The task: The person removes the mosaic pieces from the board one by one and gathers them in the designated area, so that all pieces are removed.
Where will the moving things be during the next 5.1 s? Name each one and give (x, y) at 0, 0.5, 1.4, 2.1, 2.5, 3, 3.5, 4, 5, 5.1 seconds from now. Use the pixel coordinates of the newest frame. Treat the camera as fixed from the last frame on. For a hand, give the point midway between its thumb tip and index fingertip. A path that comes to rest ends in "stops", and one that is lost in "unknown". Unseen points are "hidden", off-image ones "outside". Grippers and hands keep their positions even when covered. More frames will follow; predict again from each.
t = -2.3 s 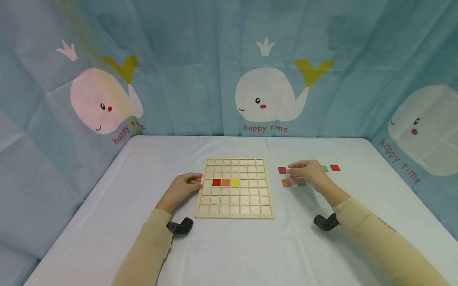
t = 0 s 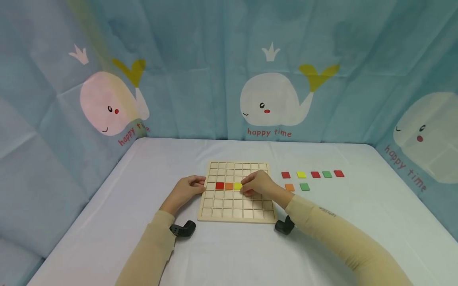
yellow square tile: (238, 187) (238, 186) (241, 185) (255, 186) (268, 185) (289, 184) (301, 183) (311, 183) (321, 185) (320, 186)
right hand: (236, 188) (236, 186) (239, 184) (253, 183) (267, 182) (288, 182) (300, 180) (310, 180) (322, 183) (323, 183)

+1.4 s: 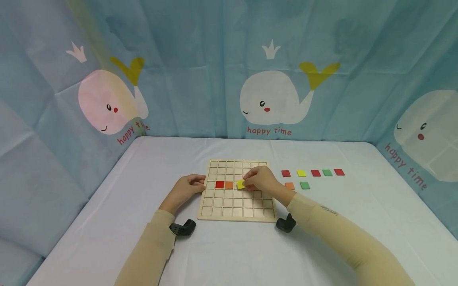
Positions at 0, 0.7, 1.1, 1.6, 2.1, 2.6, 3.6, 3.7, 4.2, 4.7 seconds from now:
yellow square tile: (241, 184) (255, 185) (269, 184) (289, 183) (301, 182) (311, 182) (321, 184) stops
right hand: (239, 183) (253, 182) (267, 181) (288, 181) (300, 179) (311, 179) (323, 182) stops

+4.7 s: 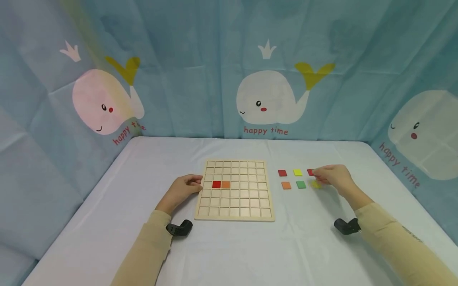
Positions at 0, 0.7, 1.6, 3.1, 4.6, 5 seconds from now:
orange square tile: (225, 184) (225, 184) (225, 184) (226, 184) (276, 181) (290, 182)

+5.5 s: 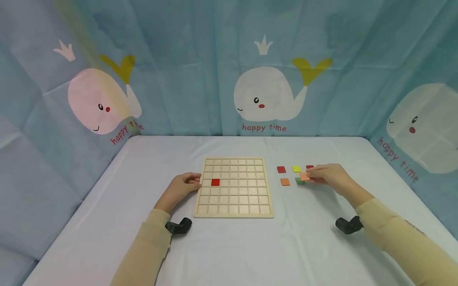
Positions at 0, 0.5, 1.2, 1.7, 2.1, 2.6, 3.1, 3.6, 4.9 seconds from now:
orange square tile: (305, 176) (318, 177) (329, 178) stops
right hand: (304, 172) (318, 173) (331, 175) (332, 176) (324, 168) (267, 169) (234, 176) (222, 180) (212, 184)

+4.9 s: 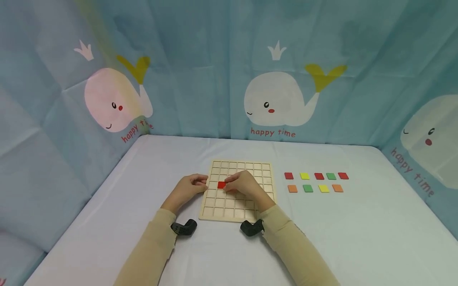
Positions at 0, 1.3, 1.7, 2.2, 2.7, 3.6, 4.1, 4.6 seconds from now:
red square tile: (222, 185) (222, 185) (226, 182) (234, 179) (266, 179) (308, 179) (329, 181) (343, 182)
right hand: (218, 186) (219, 183) (223, 179) (233, 176) (264, 175) (307, 176) (328, 177) (343, 178)

